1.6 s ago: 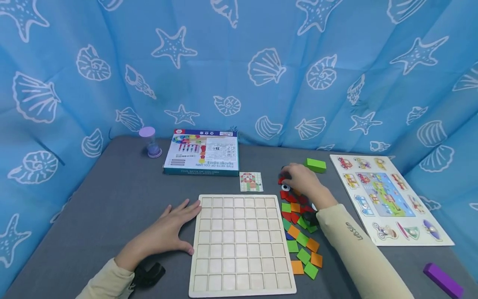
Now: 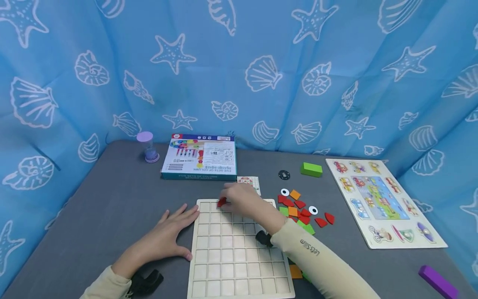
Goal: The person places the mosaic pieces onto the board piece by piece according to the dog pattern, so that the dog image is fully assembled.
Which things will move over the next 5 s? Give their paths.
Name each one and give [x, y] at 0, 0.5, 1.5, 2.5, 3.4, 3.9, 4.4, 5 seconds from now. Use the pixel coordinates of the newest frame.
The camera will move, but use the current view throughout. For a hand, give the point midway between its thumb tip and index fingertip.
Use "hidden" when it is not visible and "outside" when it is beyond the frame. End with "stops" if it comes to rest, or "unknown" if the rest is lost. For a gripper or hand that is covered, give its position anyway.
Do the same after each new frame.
orange square tile: [295, 194] [295, 194] [294, 194] [229, 204] [226, 207] stops
red quarter-circle tile: [282, 199] [282, 199] [282, 199] [282, 199] [282, 198] [282, 197] [280, 199] [249, 199]
right hand: [225, 206] [218, 211] [299, 197] [233, 206] [277, 199] [282, 201] [282, 199] [250, 202]

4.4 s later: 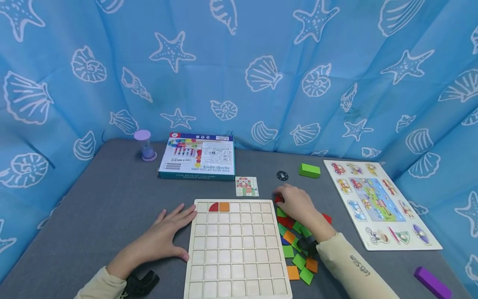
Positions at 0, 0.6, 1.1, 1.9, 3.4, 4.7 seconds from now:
red quarter-circle tile: [278, 199] [247, 199] [234, 205] stops
red quarter-circle tile: [287, 204] [287, 204] [287, 204] hidden [284, 202] [208, 214]
right hand: [280, 200] [249, 202] [236, 208] [283, 200] [287, 202] [211, 217]

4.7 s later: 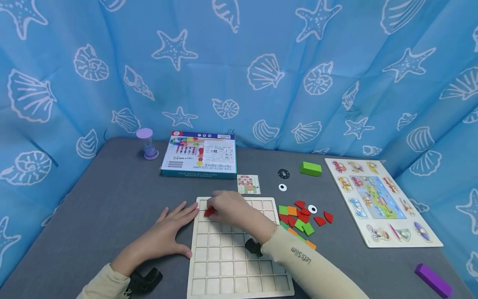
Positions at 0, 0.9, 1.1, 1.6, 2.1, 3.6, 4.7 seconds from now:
green square tile: [284, 210] [284, 210] [284, 210] [283, 207] [251, 205] [197, 224] [202, 225]
right hand: [214, 215] [263, 203] [281, 208] [286, 208] [253, 209] [200, 226] [260, 209]

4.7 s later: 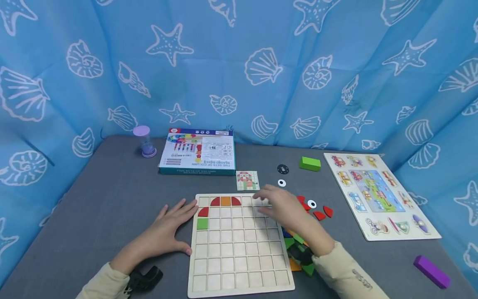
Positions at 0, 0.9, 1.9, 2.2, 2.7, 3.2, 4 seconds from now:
red quarter-circle tile: [306, 207] [305, 206] [207, 229] [201, 235] stops
right hand: [259, 206] [307, 207] [212, 231] [206, 234] [210, 232] [302, 195] [284, 185]

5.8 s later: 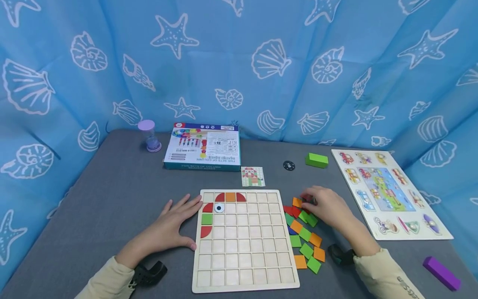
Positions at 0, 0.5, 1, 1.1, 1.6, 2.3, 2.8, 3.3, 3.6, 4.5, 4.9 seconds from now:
red triangle tile: [307, 207] [306, 204] [304, 204] [303, 204] [265, 202] [230, 209] stops
round white eye tile: [318, 201] [318, 201] [318, 201] [318, 201] [318, 201] [318, 201] [317, 201] [316, 200] [282, 196] [241, 207] [241, 207]
right hand: [302, 203] [306, 205] [307, 206] [307, 206] [269, 205] [236, 211] [297, 197] [316, 201] [283, 199] [245, 210] [292, 202]

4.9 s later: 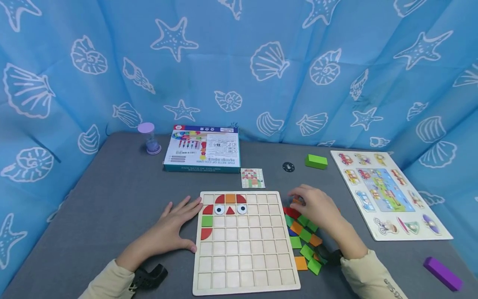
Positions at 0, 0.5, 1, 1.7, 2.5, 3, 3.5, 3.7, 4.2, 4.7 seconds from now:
red quarter-circle tile: [288, 211] [288, 211] [287, 206] [282, 203] [219, 221] stops
red quarter-circle tile: [295, 213] [295, 213] [295, 213] [295, 213] [295, 213] [295, 213] [297, 210] [297, 210] [255, 217] [219, 233]
right hand: [292, 203] [293, 213] [290, 208] [287, 207] [226, 220] [248, 208] [303, 216] [302, 217] [261, 221] [223, 233]

